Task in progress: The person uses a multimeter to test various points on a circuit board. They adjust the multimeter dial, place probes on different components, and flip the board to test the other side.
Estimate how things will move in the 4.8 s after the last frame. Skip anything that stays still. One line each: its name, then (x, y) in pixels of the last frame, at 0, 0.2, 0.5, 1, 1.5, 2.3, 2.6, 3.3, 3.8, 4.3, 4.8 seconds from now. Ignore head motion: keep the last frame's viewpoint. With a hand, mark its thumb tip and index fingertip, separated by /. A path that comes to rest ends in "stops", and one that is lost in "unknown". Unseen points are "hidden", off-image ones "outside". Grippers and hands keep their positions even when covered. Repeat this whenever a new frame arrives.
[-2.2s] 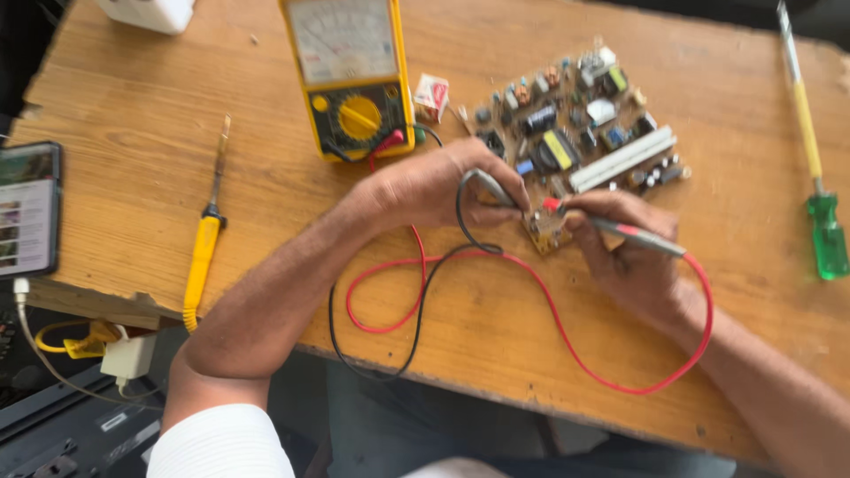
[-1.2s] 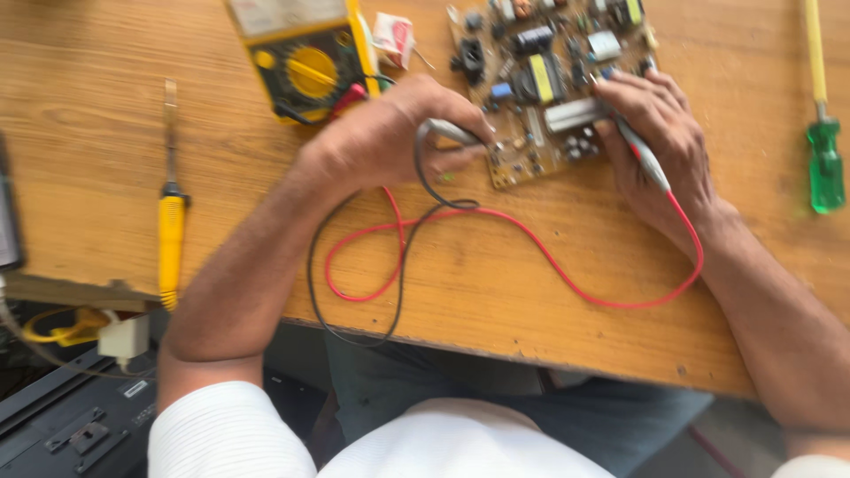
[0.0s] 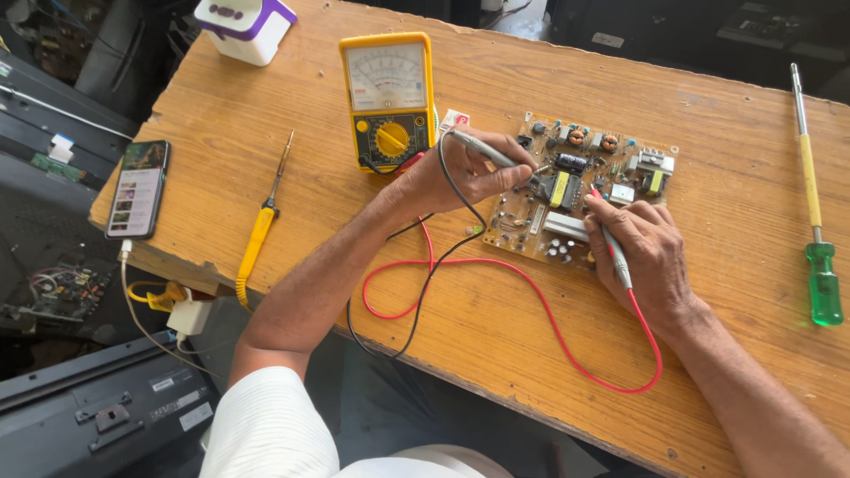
brown and green circuit board: (582, 194) (582, 199) (580, 207) (577, 204) (577, 204) (577, 204) (574, 206) (549, 217) (534, 216) stops
gray test probe with red tip and lead: (612, 242) (614, 246) (667, 233) (680, 223) (666, 229) (683, 219) (666, 225) (664, 223) (646, 253) (465, 465) (742, 252)
gray test probe with black tip and lead: (489, 151) (499, 149) (474, 146) (493, 145) (485, 160) (497, 175) (496, 171) (524, 223) (516, 222) (449, 156) (529, 217)
left hand: (527, 176)/(534, 170) (536, 164)/(547, 158) (513, 159)/(526, 149) (525, 149)/(532, 141) (518, 163)/(527, 153) (525, 177)/(533, 165) (525, 172)/(531, 160) (554, 222)/(564, 203) (547, 223)/(556, 206) (505, 157)/(505, 159) (553, 222)/(557, 213)
right hand: (591, 221)/(588, 199) (591, 222)/(589, 199) (631, 208)/(624, 196) (646, 200)/(644, 195) (631, 206)/(629, 207) (646, 198)/(644, 207) (630, 209)/(626, 211) (635, 207)/(631, 210) (614, 229)/(612, 234) outside/(417, 440) (700, 227)/(687, 194)

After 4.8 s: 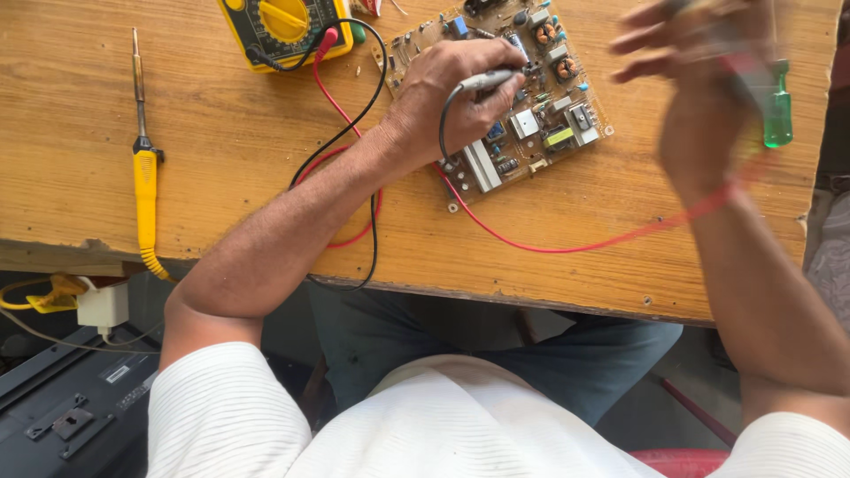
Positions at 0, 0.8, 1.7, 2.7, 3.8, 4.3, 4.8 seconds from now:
gray test probe with red tip and lead: (737, 64) (616, 103) (612, 100) (608, 90) stops
right hand: (694, 44)/(672, 6) (584, 77)/(577, 80) (586, 82)/(577, 82) (566, 72)/(569, 67) stops

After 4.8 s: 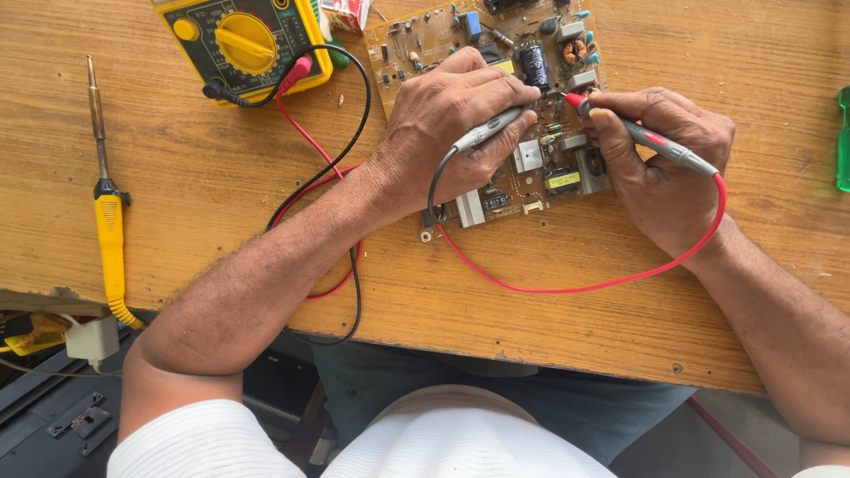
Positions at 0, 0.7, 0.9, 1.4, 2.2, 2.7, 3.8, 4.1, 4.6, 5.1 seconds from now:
gray test probe with red tip and lead: (644, 135) (659, 137) (657, 138) (653, 139) (653, 134) (659, 141) (645, 153) (648, 149) stops
gray test probe with black tip and lead: (491, 126) (493, 127) (494, 135) (503, 141) (510, 136) (497, 131) (501, 132) (500, 131) (499, 126) (501, 124)
left hand: (530, 120)/(531, 97) (536, 122)/(535, 98) (543, 133)/(540, 109) (545, 145)/(544, 122) (546, 145)/(551, 119) (547, 136)/(550, 113) (545, 142)/(556, 108) (544, 143)/(557, 108) (546, 136)/(554, 102) (552, 137)/(552, 104)
right hand: (589, 113)/(593, 101) (614, 104)/(607, 109) (614, 105)/(608, 113) (609, 108)/(602, 113) (592, 108)/(598, 102) (614, 108)/(606, 121) (592, 124)/(592, 127) (587, 124)/(593, 128) (589, 123)/(595, 125) (599, 115)/(602, 132)

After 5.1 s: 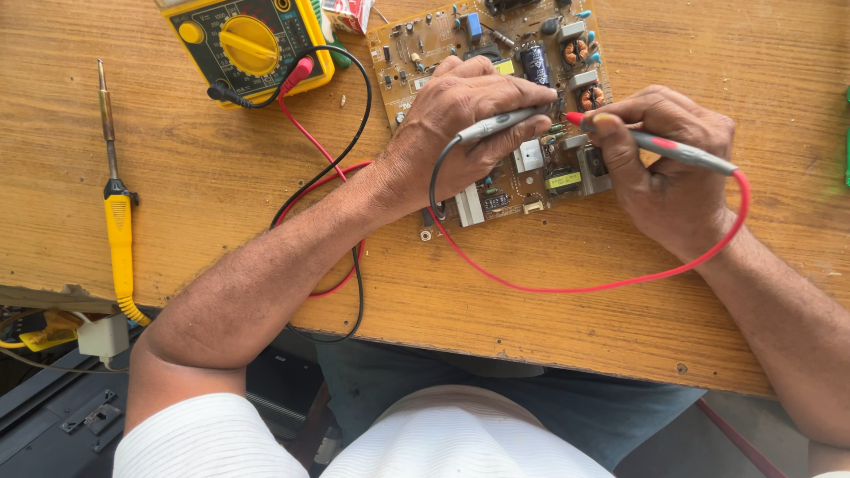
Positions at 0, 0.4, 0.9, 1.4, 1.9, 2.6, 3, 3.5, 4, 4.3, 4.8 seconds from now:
gray test probe with red tip and lead: (653, 143) (675, 138) (671, 140) (670, 142) (670, 136) (663, 144) (686, 124) (685, 121) (689, 123) (673, 138) (667, 140)
gray test probe with black tip and lead: (501, 122) (492, 114) (494, 116) (498, 116) (503, 113) (494, 118) (493, 112) (490, 112) (464, 79) stops
left hand: (552, 134)/(552, 101) (550, 133)/(531, 126) (550, 135)/(525, 131) (548, 140)/(533, 133) (551, 131)/(532, 123) (546, 139)/(530, 133) (549, 136)/(527, 132) (546, 134)/(521, 134) (525, 92)/(506, 104) (532, 99)/(511, 102) (530, 98)/(510, 104)
right hand: (599, 112)/(603, 129) (632, 104)/(609, 129) (617, 108)/(608, 135) (608, 111)/(607, 135) (605, 109)/(605, 123) (594, 119)/(608, 127) (630, 97)/(619, 130) (631, 99)/(618, 131) (634, 99)/(622, 129) (614, 111)/(611, 125) (607, 114)/(606, 122)

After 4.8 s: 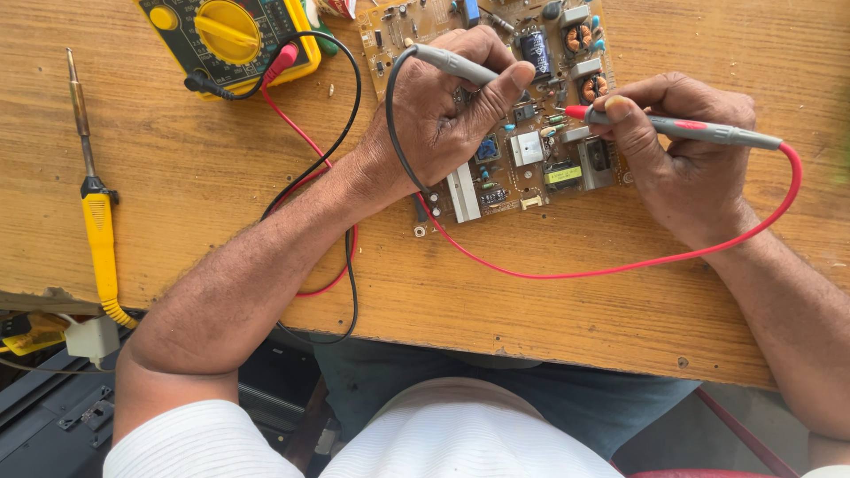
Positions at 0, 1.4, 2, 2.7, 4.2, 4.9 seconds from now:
gray test probe with red tip and lead: (676, 127) (675, 132) (673, 131) (713, 121) (719, 132) (593, 222)
gray test probe with black tip and lead: (462, 68) (432, 30) (428, 32) (422, 27) (461, 38) (482, 48)
left hand: (529, 84)/(508, 91) (498, 46)/(478, 76) (492, 31)/(490, 16) (485, 31)/(488, 33) (466, 35)/(477, 40) (464, 41)/(473, 51)
right hand: (612, 100)/(610, 109) (612, 103)/(610, 113) (611, 102)/(612, 112) (668, 86)/(661, 94) (675, 102)/(659, 109) (538, 213)/(534, 187)

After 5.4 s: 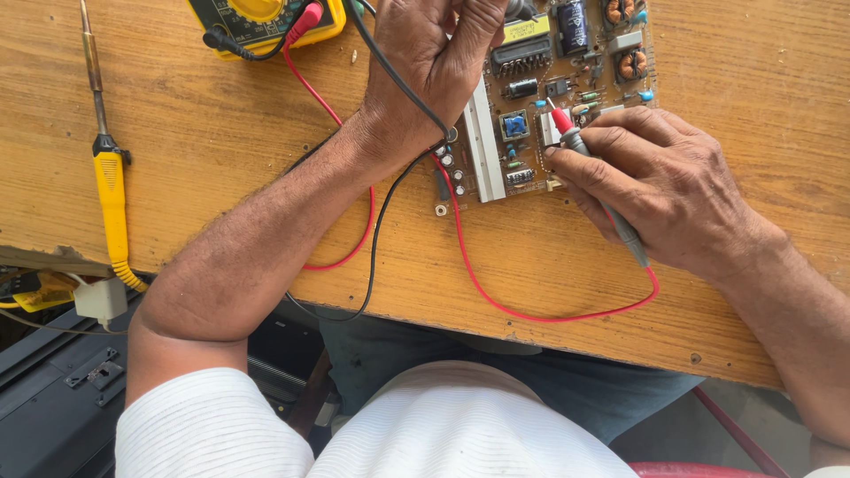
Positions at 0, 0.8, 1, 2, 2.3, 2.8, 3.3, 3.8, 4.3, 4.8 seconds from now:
brown and green circuit board: (533, 84) (562, 71) (581, 76) (533, 105) (530, 104) (533, 104) (561, 23) outside outside (648, 16)
gray test probe with red tip and lead: (603, 190) (586, 200) (573, 239) (659, 132) (579, 178) (554, 212) (647, 187) outside outside outside
gray test probe with black tip and lead: (518, 8) outside outside outside outside outside outside outside outside outside
left hand: outside/(510, 9) outside outside outside/(496, 6) outside outside outside outside outside outside
right hand: (566, 187)/(554, 158) (560, 197)/(558, 148) (532, 230)/(528, 182) (608, 120)/(605, 92) (522, 266)/(539, 143) (521, 272)/(528, 170) (619, 170)/(609, 143) (813, 118)/(827, 84) outside outside

